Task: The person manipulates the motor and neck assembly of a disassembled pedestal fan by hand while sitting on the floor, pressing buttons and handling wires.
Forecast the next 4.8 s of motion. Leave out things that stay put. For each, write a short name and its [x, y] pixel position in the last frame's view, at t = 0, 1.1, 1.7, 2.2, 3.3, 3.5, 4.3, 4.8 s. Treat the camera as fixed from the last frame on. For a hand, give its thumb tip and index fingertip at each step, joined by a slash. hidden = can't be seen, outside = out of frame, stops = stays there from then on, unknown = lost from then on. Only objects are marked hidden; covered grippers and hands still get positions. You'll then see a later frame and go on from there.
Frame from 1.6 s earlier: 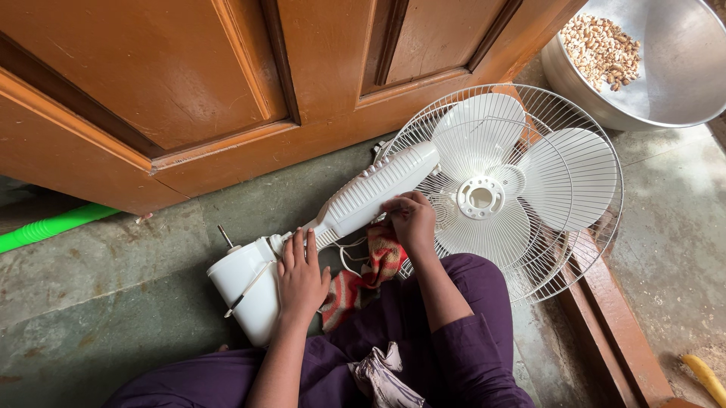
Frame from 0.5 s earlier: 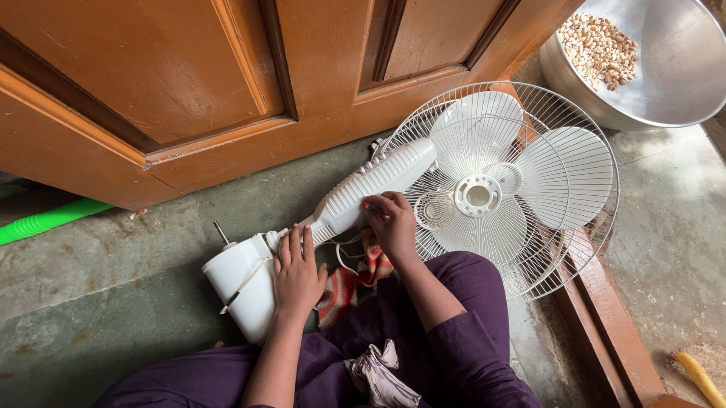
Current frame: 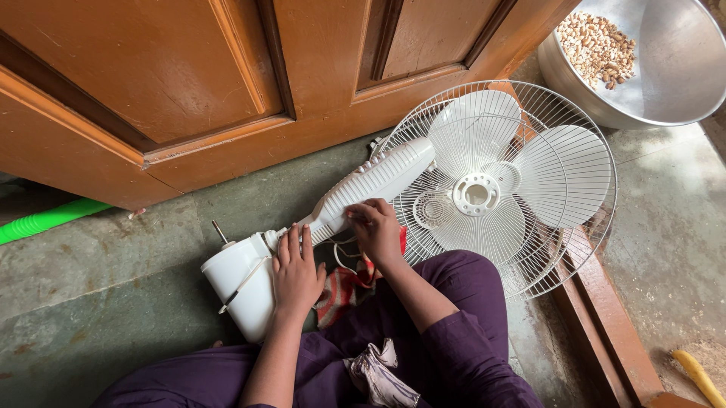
red and beige striped cloth: [358, 275] [356, 276] [358, 274] [364, 273] [366, 269] [365, 269] [371, 263] [374, 257]
right hand: [352, 221]/[350, 208] [334, 241]/[326, 231] [352, 238]/[341, 234] [371, 216]/[367, 217] [378, 214]/[376, 207] [378, 214]/[377, 206] [381, 209]/[378, 202] [387, 201]/[387, 194]

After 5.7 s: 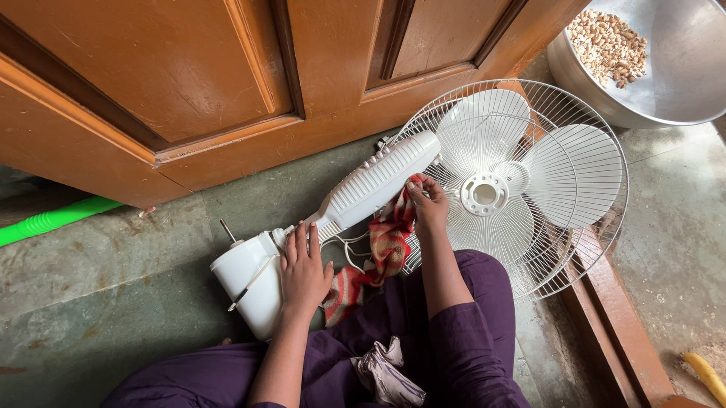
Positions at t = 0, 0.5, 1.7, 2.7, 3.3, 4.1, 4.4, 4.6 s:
red and beige striped cloth: [383, 245] [390, 242] [366, 269] [362, 275] [359, 277] stops
right hand: [413, 184]/[417, 176] [431, 173]/[437, 165] [382, 204]/[386, 203] [378, 217]/[383, 216] [381, 215]/[386, 214] [361, 229]/[366, 226] [350, 235]/[358, 233] [351, 233]/[359, 235]

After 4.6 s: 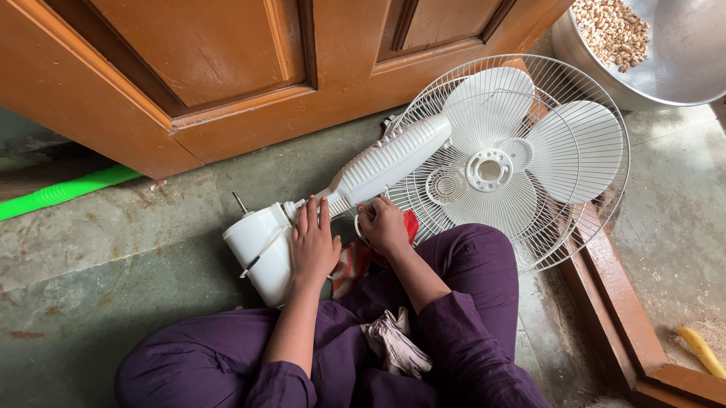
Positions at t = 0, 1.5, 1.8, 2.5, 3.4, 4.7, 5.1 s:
white fan motor and neck assembly: [345, 190] [362, 205] [360, 209] [359, 192] [373, 218] stops
red and beige striped cloth: [365, 255] [406, 244] [406, 245] [404, 259] [385, 273] [370, 275] [369, 273]
left hand: [336, 237]/[322, 198] [348, 235]/[331, 205] [335, 238]/[328, 208] [316, 204]/[316, 194] [346, 256]/[347, 216] outside outside
right hand: [360, 210]/[368, 213] [424, 184]/[424, 183] [422, 185]/[419, 166] [425, 189]/[427, 164] [396, 218]/[389, 194] [384, 221]/[389, 197] [382, 219]/[390, 193]

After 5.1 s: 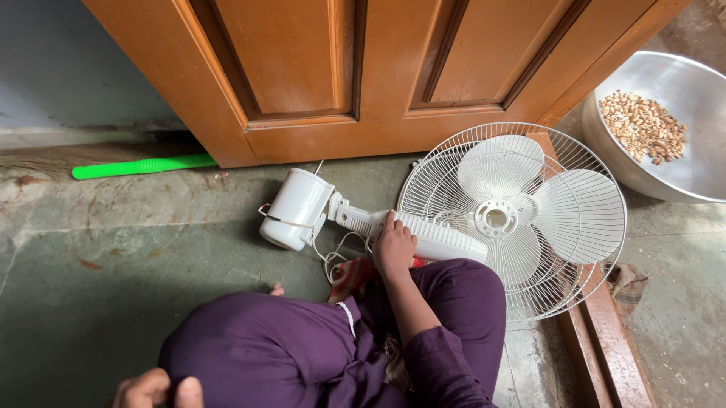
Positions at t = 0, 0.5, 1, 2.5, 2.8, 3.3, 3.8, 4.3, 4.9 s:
white fan motor and neck assembly: [377, 226] [370, 221] [369, 221] [370, 225] [362, 218] [353, 214] [350, 210] stops
left hand: [190, 370]/[167, 373] [297, 176]/[288, 168] [317, 180]/[303, 168] [311, 184]/[302, 189] [281, 177]/[280, 185] [262, 194]/[261, 190] [265, 218]/[263, 215] [331, 231]/[331, 205] [315, 225]/[323, 194]
right hand: [382, 229]/[393, 209] [384, 230]/[397, 212] [383, 229]/[394, 210] [388, 225]/[395, 210] [382, 223]/[388, 208] [372, 228]/[378, 207] [372, 221]/[376, 201] [370, 218]/[378, 213] [386, 215]/[394, 215]

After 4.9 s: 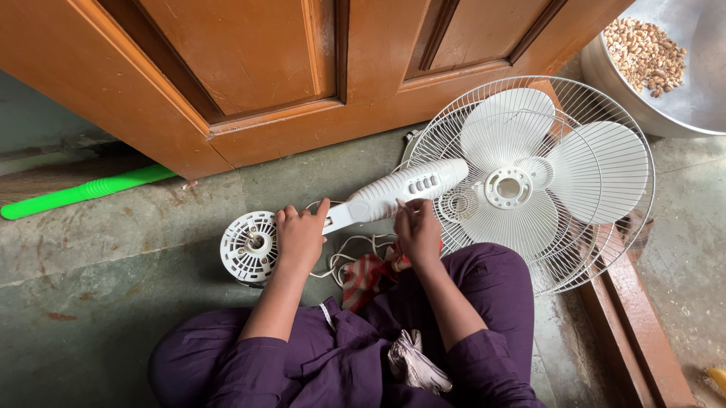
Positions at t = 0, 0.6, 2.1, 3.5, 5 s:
red and beige striped cloth: [374, 273] [388, 262] [380, 262] [378, 260] [382, 268]
right hand: [402, 213]/[410, 210] [396, 180]/[399, 174] [395, 190]/[394, 174] [352, 238]/[342, 219] [372, 232]/[376, 228]

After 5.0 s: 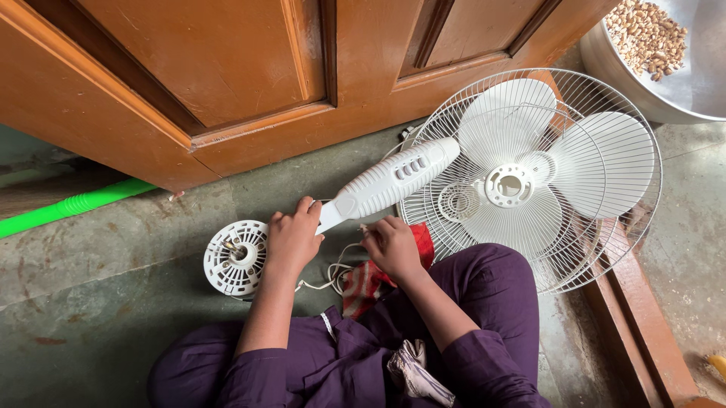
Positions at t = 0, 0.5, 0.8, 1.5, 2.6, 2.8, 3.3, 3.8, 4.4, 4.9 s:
left hand: [319, 239]/[316, 205] [322, 238]/[317, 204] [321, 238]/[316, 203] [320, 233]/[314, 194] [322, 235]/[319, 193] [321, 232]/[327, 194] [313, 226]/[331, 195] [314, 220]/[345, 198] [318, 225]/[345, 198] [319, 228]/[344, 198]
right hand: [366, 237]/[370, 232] [366, 211]/[371, 204] [364, 215]/[369, 210] [366, 225]/[376, 225] [365, 219]/[368, 211] [364, 221]/[368, 214] [375, 224]/[379, 217] [369, 210]/[370, 198] [373, 229]/[369, 216] [386, 215]/[385, 203]

